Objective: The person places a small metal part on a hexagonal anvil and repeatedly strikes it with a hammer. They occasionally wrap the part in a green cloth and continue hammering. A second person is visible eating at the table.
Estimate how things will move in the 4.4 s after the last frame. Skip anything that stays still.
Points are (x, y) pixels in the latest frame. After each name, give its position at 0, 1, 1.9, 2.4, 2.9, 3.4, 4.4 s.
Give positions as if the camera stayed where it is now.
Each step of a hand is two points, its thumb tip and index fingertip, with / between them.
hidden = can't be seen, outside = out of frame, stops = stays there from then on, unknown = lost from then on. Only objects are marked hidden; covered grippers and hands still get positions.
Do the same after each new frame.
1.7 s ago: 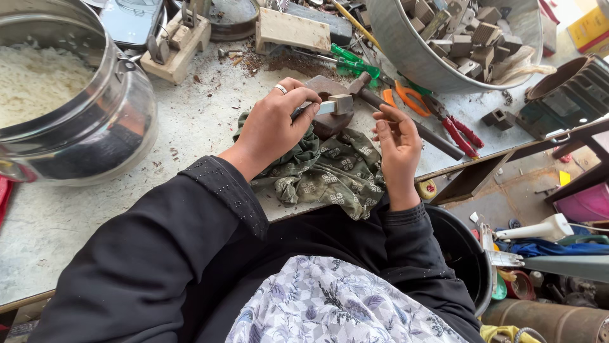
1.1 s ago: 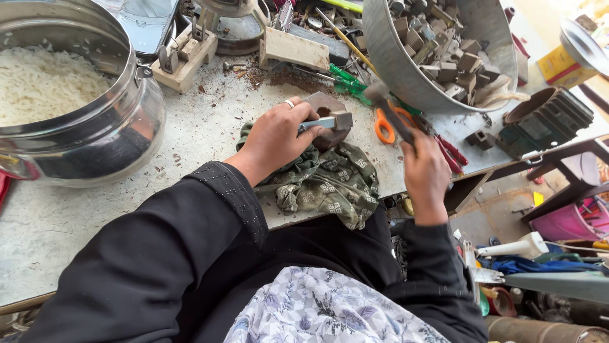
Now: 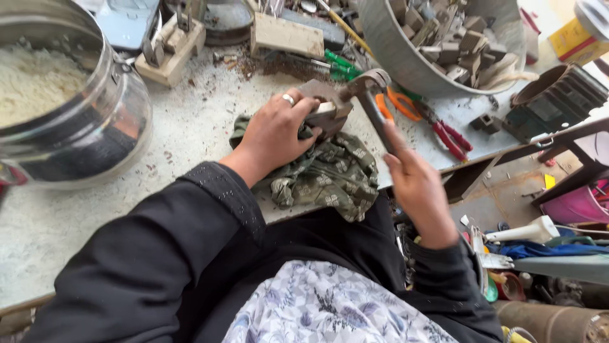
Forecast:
claw hammer with dark handle: (381, 124) (383, 141) (377, 138) (377, 145) (384, 169) (507, 142) (386, 155)
left hand: (316, 133)/(315, 107) (324, 127)/(308, 108) (314, 123)/(308, 113) (313, 123)/(304, 111) (310, 126)/(307, 114) (313, 128)/(311, 122) (313, 124)/(312, 108)
right hand: (389, 164)/(392, 134) (383, 172)/(397, 146) (388, 172)/(387, 159) (380, 181)/(388, 150) (383, 203)/(393, 173) (482, 175)/(468, 147) (382, 187)/(398, 154)

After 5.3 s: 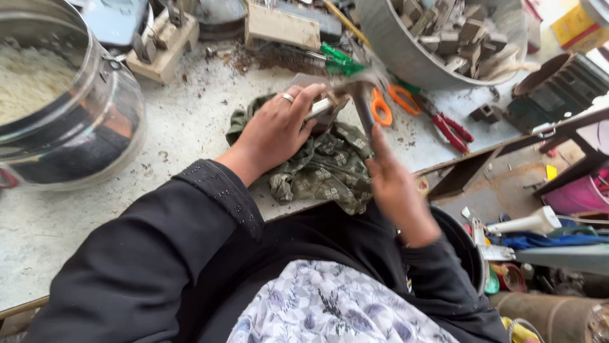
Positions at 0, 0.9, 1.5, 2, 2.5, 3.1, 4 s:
claw hammer with dark handle: (369, 126) (480, 95) (386, 136) (516, 116) (532, 115) (382, 122) (380, 125)
small metal part with block end: (324, 105) (327, 101) (325, 108) (323, 103) (322, 105) (325, 108) (332, 139)
left hand: (313, 122)/(318, 88) (313, 118)/(297, 110) (313, 125)/(311, 100) (319, 133)/(315, 95) (323, 129)/(315, 97) (305, 115)/(303, 100) (324, 142)/(313, 128)
right hand: (382, 158)/(390, 127) (395, 157)/(398, 123) (382, 165)/(398, 133) (462, 163)/(512, 135) (429, 156)/(461, 118) (384, 142)/(382, 114) (343, 156)/(345, 133)

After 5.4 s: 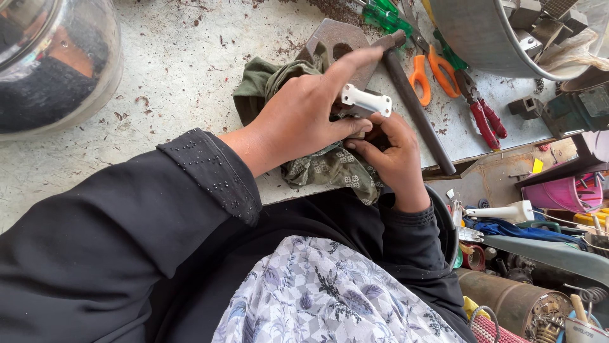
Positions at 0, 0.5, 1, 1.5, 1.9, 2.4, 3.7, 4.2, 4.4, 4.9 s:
small metal part with block end: (365, 107) (366, 105) (376, 91) (352, 117) (354, 128) (352, 141) hidden hidden hidden hidden
green patterned cloth: (319, 157) (319, 157) (306, 135) (319, 154) (319, 154) (325, 144) (346, 137) (340, 114) (344, 115) (322, 108)
left hand: (359, 126)/(367, 62) (373, 124)/(350, 102) (308, 101)/(279, 52) (356, 130)/(372, 72) (371, 130)/(355, 102) (358, 97)/(334, 105) (344, 171)/(354, 129) (315, 165)/(324, 126) (311, 169)/(328, 133) (323, 158)/(332, 103)
right hand: (350, 143)/(361, 118) (345, 143)/(365, 126) (371, 127)/(382, 109) (356, 138)/(367, 114) (342, 151)/(355, 123) (343, 162)/(362, 137) (357, 170)/(368, 148) (384, 148)/(382, 126) (399, 151)/(394, 124) (345, 147)/(353, 132)

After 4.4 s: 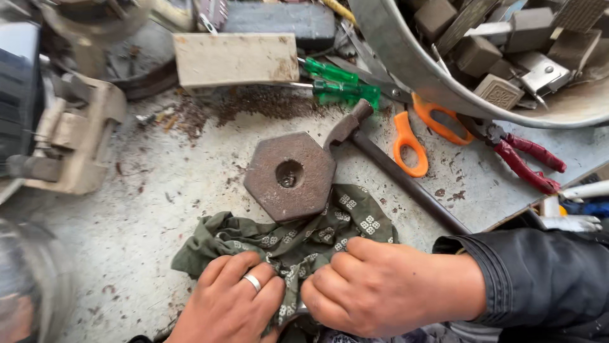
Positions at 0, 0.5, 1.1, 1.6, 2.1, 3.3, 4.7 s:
claw hammer with dark handle: (402, 179) (402, 179) (402, 179) (402, 179) (402, 179) (363, 183) (405, 222)
small metal part with block end: hidden hidden outside (308, 322) hidden hidden hidden
green patterned cloth: (295, 243) (272, 243) (283, 276) (281, 276) (263, 329) (297, 305) (291, 286)
left hand: (275, 323)/(278, 279) (279, 312)/(264, 257) outside outside/(270, 327) (237, 303)/(237, 285) (288, 186)/(281, 165) (262, 134)/(281, 116)
right hand: (338, 303)/(320, 278) (294, 298)/(295, 280) outside/(322, 341) (317, 342)/(310, 301) (332, 279)/(320, 258) (375, 214)/(379, 191) (413, 297)/(406, 262)

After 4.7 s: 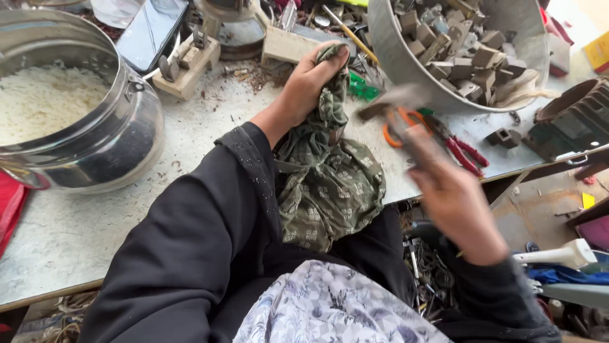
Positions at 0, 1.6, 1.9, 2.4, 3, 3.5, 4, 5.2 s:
claw hammer with dark handle: (419, 151) (373, 140) (397, 164) (397, 165) (446, 143) (500, 129) (502, 136) (400, 132)
green patterned cloth: (324, 176) (324, 173) (330, 172) (333, 174) (328, 172) (335, 170) (338, 172) (339, 166)
left hand: (336, 50)/(351, 44) (322, 45)/(332, 43) (328, 50)/(334, 48) (353, 73)/(353, 57) (337, 80)/(350, 21) (337, 71)/(348, 26) (331, 73)/(339, 39) (333, 66)/(332, 60)
right hand: (418, 183)/(420, 148) (416, 166)/(416, 137) (392, 186)/(406, 153) (396, 186)/(407, 154) (432, 166)/(445, 130) (453, 166)/(479, 134) (424, 172)/(435, 146) (379, 134)/(380, 114)

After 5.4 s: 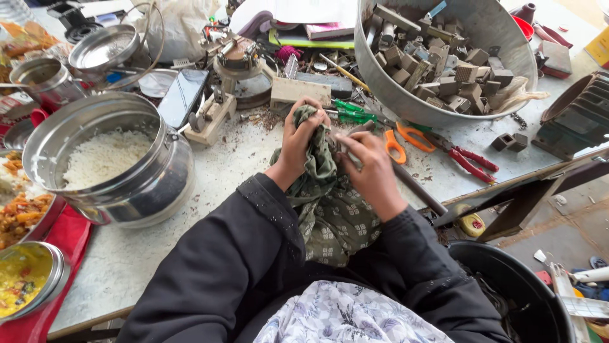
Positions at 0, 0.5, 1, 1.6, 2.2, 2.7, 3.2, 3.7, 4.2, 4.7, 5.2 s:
green patterned cloth: (328, 195) (331, 193) (333, 195) (330, 195) (332, 204) (341, 197) (343, 199) (341, 197) (337, 196) (333, 201) (330, 189)
left hand: (317, 115)/(318, 115) (347, 135)/(344, 137) (354, 137)/(349, 138) (351, 134)/(348, 134) (356, 132)/(356, 122) (371, 151)/(363, 148) (374, 156)/(370, 149) (363, 139)/(367, 135) (364, 126)/(353, 100) (335, 112)/(344, 105) (322, 104)/(338, 119)
right hand: (341, 157)/(341, 137) (343, 164)/(346, 151) (344, 166)/(345, 150) (345, 165)/(345, 147) (360, 168)/(358, 146) (363, 149)/(362, 148) (358, 149)/(360, 144) (344, 172)/(360, 144) (342, 162)/(358, 157) (346, 169)/(348, 150) (364, 169)/(374, 150)

